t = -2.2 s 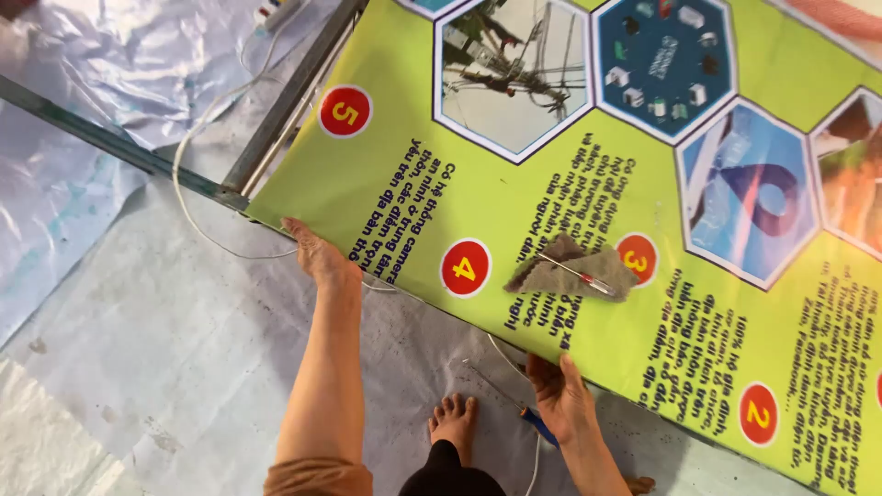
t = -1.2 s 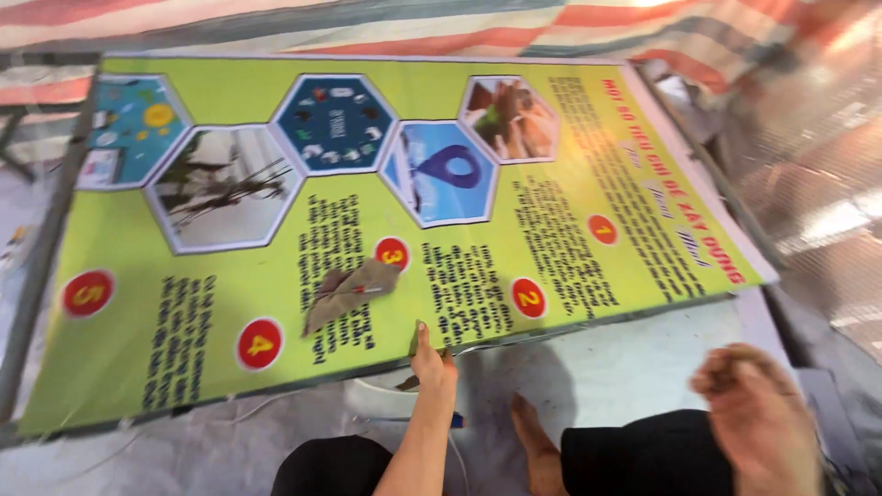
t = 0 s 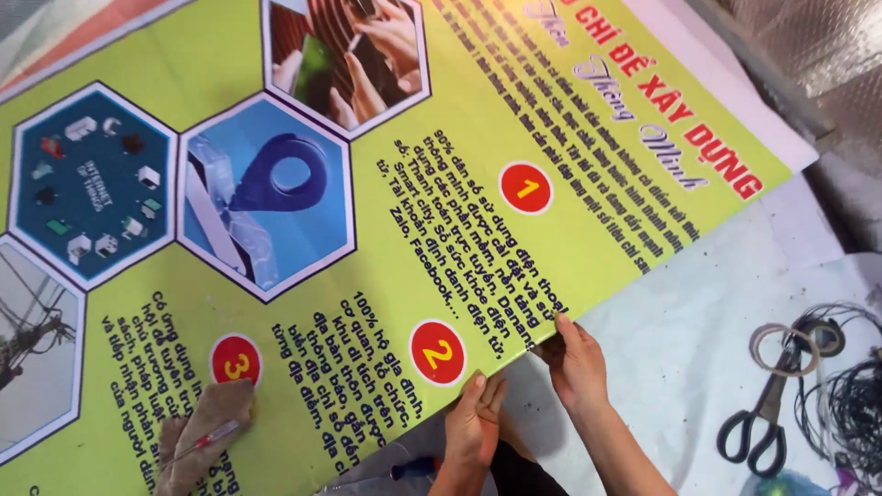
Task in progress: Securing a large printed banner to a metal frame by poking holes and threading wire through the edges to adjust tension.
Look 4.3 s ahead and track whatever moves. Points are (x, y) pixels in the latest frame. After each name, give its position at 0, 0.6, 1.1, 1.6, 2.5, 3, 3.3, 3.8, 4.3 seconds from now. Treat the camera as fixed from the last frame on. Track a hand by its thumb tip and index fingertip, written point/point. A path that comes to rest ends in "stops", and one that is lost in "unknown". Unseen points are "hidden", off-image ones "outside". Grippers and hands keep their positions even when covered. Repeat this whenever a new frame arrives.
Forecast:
large green printed banner: (220, 269) (243, 242) (231, 249) (218, 243) stops
gray-brown cloth rag: (204, 435) (204, 435) (223, 397) (220, 400) (584, 340) (601, 338) (590, 345) (618, 331) (618, 331)
small red-handled tester screwdriver: (204, 440) (204, 440) (229, 411) hidden hidden hidden hidden (608, 336) (608, 336)
blue-handled screwdriver: (402, 471) (402, 471) (402, 471) (402, 471) (402, 471) (402, 471) (402, 471) (477, 435) (558, 395)
left hand: (481, 381)/(477, 363) (493, 370)/(496, 354) (211, 423)/(197, 407) (210, 437)/(205, 415) (430, 387)/(432, 368) (512, 396)/(510, 385) (495, 422)/(496, 410) (433, 467)/(428, 454) (544, 431)/(547, 400)
right hand: (565, 319)/(546, 319) (563, 299)/(552, 292) (569, 291)/(559, 285) (580, 342)/(567, 333) (577, 368)/(585, 334) (604, 384)/(597, 371) (602, 371)/(601, 355) (564, 391)/(560, 376) (546, 378)/(536, 362)

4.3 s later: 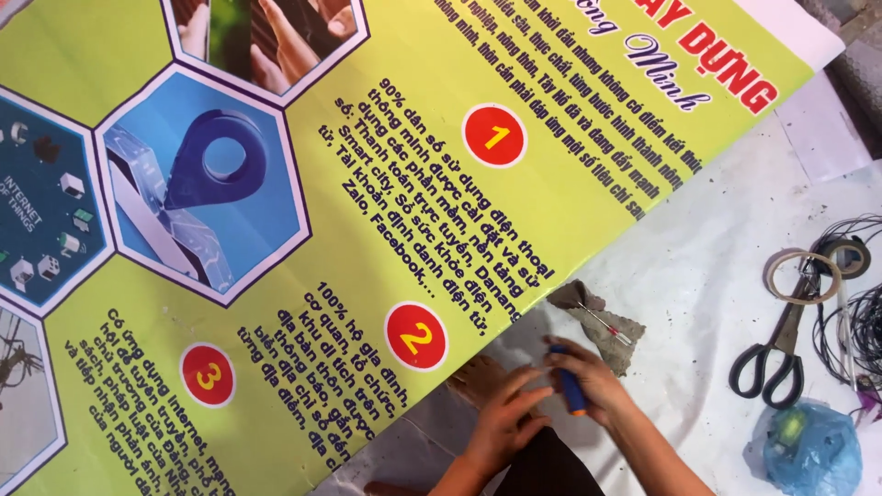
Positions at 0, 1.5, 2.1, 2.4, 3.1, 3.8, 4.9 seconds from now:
large green printed banner: (170, 276) (172, 282) (182, 278) (185, 288) (189, 283) (202, 261) (202, 268)
blue-handled screwdriver: (565, 379) (690, 268) stops
left hand: (548, 424)/(548, 391) (523, 306)/(532, 265) (521, 303)/(531, 261) (522, 305)/(532, 262) (525, 305)/(534, 263) (530, 297)/(532, 252) (529, 289)/(540, 248)
right hand: (552, 359)/(544, 339) (622, 251)/(584, 245) (644, 209)/(602, 204) (700, 167)/(654, 160) (749, 136)/(695, 130) (756, 119)/(714, 95) (631, 161)/(633, 161)

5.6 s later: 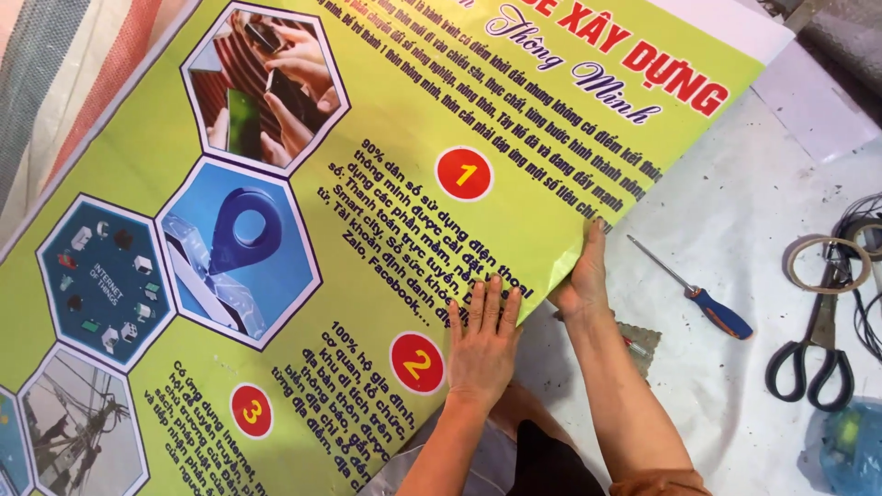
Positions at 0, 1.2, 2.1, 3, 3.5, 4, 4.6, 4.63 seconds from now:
large green printed banner: (218, 328) (204, 337) (211, 328) (210, 347) (200, 354) (196, 340) stops
left hand: (518, 329)/(517, 289) (495, 374)/(483, 332) (406, 447)/(366, 411) (385, 420)/(375, 421) (360, 457)/(346, 455) (347, 458)/(335, 451) stops
right hand: (603, 219)/(564, 215) (528, 302)/(531, 301) (384, 425)/(381, 399) (415, 399)/(403, 385) (378, 439)/(374, 420) (354, 447)/(357, 428) (357, 448)/(344, 437) (356, 450)/(342, 439)

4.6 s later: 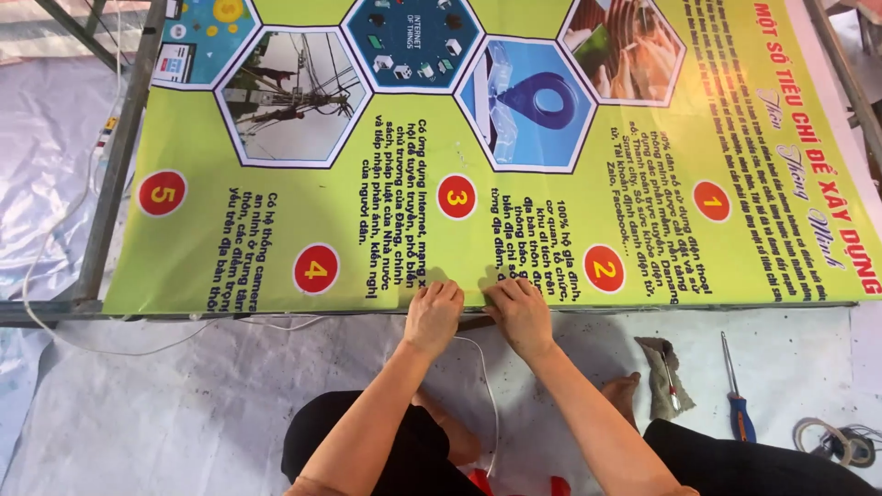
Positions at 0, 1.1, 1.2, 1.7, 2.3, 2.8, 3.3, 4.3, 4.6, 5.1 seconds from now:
large green printed banner: (474, 138) (478, 145) (480, 143) (500, 146) (495, 141) (485, 123) (471, 134) (472, 130) (464, 133) (462, 139)
blue-handled screwdriver: (736, 400) (733, 381) (730, 382) (693, 431) (730, 394) (521, 372) (498, 380) (499, 380) (494, 381) (492, 386)
left hand: (457, 309)/(454, 298) (460, 319)/(456, 310) (463, 317)/(456, 309) (474, 322)/(473, 306) (461, 315)/(469, 315) (473, 306)/(484, 301) (484, 316)/(491, 305) (486, 309)/(491, 304) (483, 310)/(486, 305) (475, 311)/(482, 308)
right hand: (483, 312)/(488, 295) (713, 377)/(723, 377) (722, 392)/(738, 386) (661, 413)/(672, 414) (585, 423)/(598, 382) (505, 385)/(513, 357) (490, 396)/(491, 372) (490, 420)/(512, 382) (484, 423)/(502, 390) (487, 430)/(496, 380)

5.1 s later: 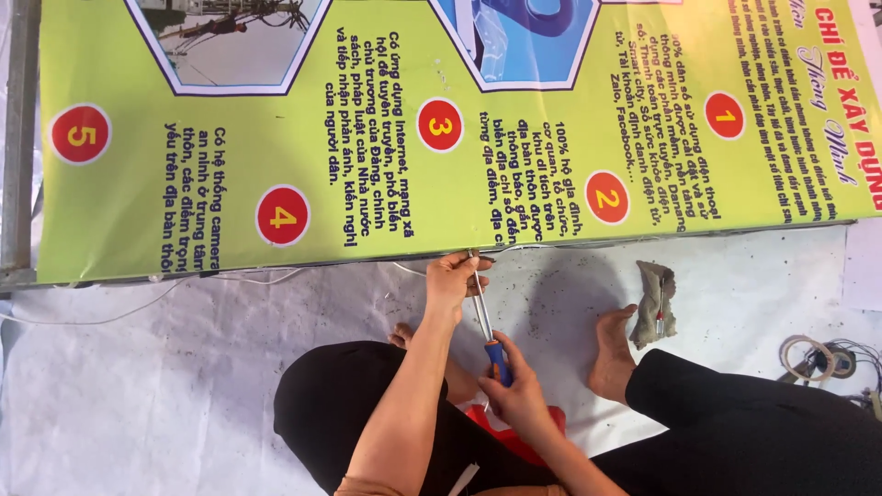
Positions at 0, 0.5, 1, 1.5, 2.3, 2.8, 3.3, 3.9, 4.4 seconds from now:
blue-handled screwdriver: (491, 342) (494, 339) (503, 344) (499, 345) (507, 341) (507, 338) (522, 337) (536, 333) (538, 328)
right hand: (483, 385)/(493, 334) (490, 386)/(500, 326) (508, 381)/(506, 329) (498, 383)/(494, 341) (502, 378)/(514, 347) (500, 380)/(514, 345) (520, 376)/(531, 336) (544, 368)/(553, 329) (547, 363)/(554, 328)

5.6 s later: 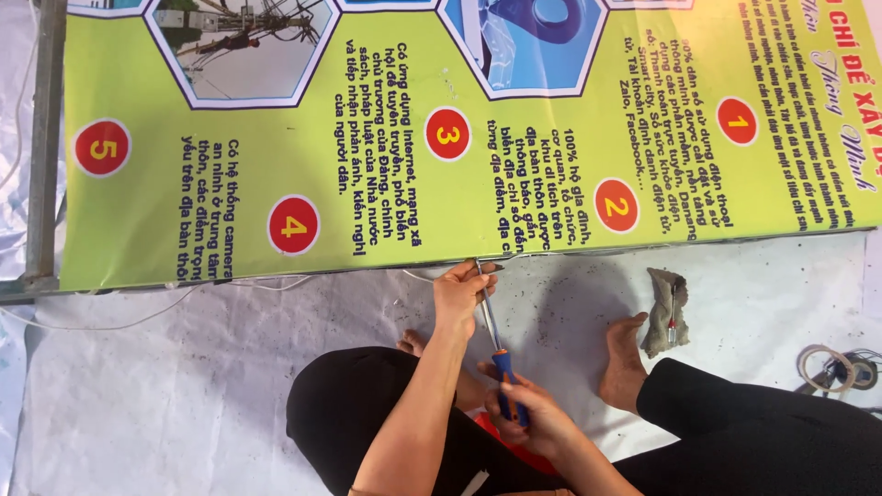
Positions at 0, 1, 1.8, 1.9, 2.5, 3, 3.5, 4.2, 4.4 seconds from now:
large green printed banner: (466, 66) (448, 70) (462, 58) (464, 54) (451, 70) (455, 69) (466, 72) (493, 102) (480, 87)
blue-handled screwdriver: (499, 351) (512, 353) (520, 336) (522, 334) (508, 348) (509, 351) (484, 391) outside outside
left hand: (482, 278)/(478, 262) (481, 279)/(485, 279) (480, 270)/(472, 271) (473, 268)/(471, 263) (462, 281)/(469, 279) (460, 277)/(470, 282) (454, 272)/(460, 277) (452, 259)/(451, 261) (447, 258)/(447, 260)
right hand: (507, 388)/(484, 367) (524, 387)/(504, 361) (574, 369)/(587, 324) (531, 367)/(534, 328) (608, 370)/(622, 332) (512, 389)/(513, 344) (478, 392)/(472, 360) outside outside

